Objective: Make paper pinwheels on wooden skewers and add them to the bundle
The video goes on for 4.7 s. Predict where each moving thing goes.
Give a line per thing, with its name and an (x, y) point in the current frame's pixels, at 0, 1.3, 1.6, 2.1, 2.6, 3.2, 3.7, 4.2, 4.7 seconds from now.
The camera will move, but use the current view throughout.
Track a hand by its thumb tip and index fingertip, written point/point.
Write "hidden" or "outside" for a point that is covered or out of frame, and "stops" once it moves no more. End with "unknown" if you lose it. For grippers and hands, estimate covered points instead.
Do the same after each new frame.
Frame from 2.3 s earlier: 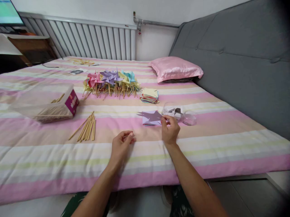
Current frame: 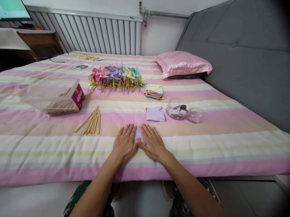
purple pinwheel paper: (139, 135) (139, 135) (139, 135) (142, 130) (142, 131) (142, 133) (142, 130) stops
left hand: (139, 138)/(136, 127) (133, 134)/(129, 124) (132, 132)/(129, 124) (130, 128)/(130, 121) (140, 135)/(134, 123) (145, 143)/(139, 126) (141, 139)/(142, 128) (138, 137)/(139, 126) (137, 136)/(136, 125)
right hand: (136, 142)/(140, 126) (145, 129)/(145, 122) (148, 127)/(145, 125) (154, 126)/(152, 124) (157, 125)/(159, 124) (154, 117)/(154, 111) (154, 122)/(153, 116) (137, 137)/(140, 124) (137, 136)/(143, 123)

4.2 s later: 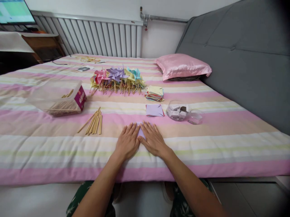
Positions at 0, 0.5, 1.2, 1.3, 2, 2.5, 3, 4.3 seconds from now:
purple pinwheel paper: (141, 131) (141, 131) (141, 131) (142, 131) (143, 127) (140, 125) (134, 131) (137, 137)
left hand: (139, 137)/(140, 126) (138, 136)/(137, 126) (134, 132)/(132, 125) (134, 132)/(134, 125) (137, 130)/(135, 130) (134, 126)/(133, 128) (134, 128)/(134, 127) (137, 132)/(137, 138)
right hand: (138, 137)/(141, 124) (138, 137)/(144, 124) (149, 129)/(154, 119) (149, 129)/(155, 120) (150, 127)/(156, 118) (150, 126)/(150, 123) (148, 131)/(144, 126) (143, 140)/(143, 143)

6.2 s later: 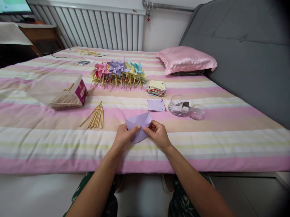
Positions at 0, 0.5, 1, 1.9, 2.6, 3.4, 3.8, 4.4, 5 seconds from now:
purple pinwheel paper: (140, 127) (141, 128) (140, 129) (135, 125) (133, 124) (137, 125) stops
left hand: (141, 127)/(140, 125) (142, 129)/(141, 128) (143, 129)/(140, 129) (137, 124)/(135, 121) (134, 122)/(132, 120) (138, 124)/(136, 124) (139, 125)/(137, 124) stops
right hand: (143, 128)/(144, 126) (145, 127)/(146, 126) (144, 128)/(145, 126) (148, 125)/(152, 114) (142, 134)/(136, 132) (142, 130)/(142, 131) (145, 126)/(145, 129) stops

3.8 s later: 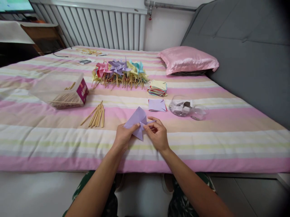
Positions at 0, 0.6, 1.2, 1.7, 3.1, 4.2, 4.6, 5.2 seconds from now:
purple pinwheel paper: (139, 124) (140, 124) (140, 124) (138, 123) (146, 133) (141, 128) (133, 123) (138, 124)
left hand: (140, 124)/(137, 124) (142, 125)/(139, 125) (141, 125)/(139, 125) (139, 123)/(136, 123) (147, 131)/(147, 131) (141, 125)/(139, 124) (134, 121)/(131, 120) (139, 123)/(137, 123)
right hand: (145, 126)/(145, 128) (145, 126)/(146, 129) (145, 126)/(145, 129) (144, 128)/(153, 117) (147, 132)/(148, 133) (151, 123)/(151, 119) (144, 135)/(139, 128) (141, 131)/(141, 131)

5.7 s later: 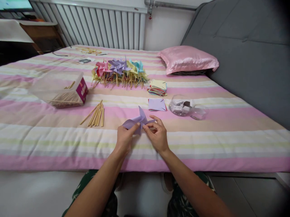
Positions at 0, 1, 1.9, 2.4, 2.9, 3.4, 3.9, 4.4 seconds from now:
purple pinwheel paper: (140, 123) (142, 123) (142, 123) (143, 122) (140, 122) (144, 125) (146, 130) (144, 132)
left hand: (140, 124)/(139, 123) (143, 126)/(143, 128) (144, 126)/(144, 126) (144, 126)/(142, 129) (140, 122)/(138, 122) (145, 126)/(145, 123) (145, 129)/(144, 130) (146, 131)/(145, 134)
right hand: (145, 126)/(144, 128) (147, 124)/(146, 128) (146, 124)/(146, 127) (146, 124)/(145, 127) (143, 128)/(152, 116) (146, 125)/(147, 126) (147, 128)/(151, 130) (145, 131)/(149, 132)

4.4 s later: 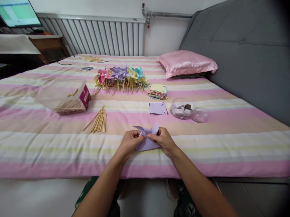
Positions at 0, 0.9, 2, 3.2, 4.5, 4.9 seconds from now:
purple pinwheel paper: (147, 137) (137, 132) (143, 130) (138, 126) (139, 130) (140, 130)
left hand: (149, 136)/(147, 138) (138, 129)/(135, 132) (144, 130)/(142, 135) (140, 128)/(138, 129) (141, 131)/(138, 132) (141, 131)/(139, 131)
right hand: (147, 135)/(152, 137) (142, 141)/(139, 138) (146, 132)/(148, 135) (176, 116)/(180, 110) (199, 118)/(197, 118) (198, 118)/(197, 118)

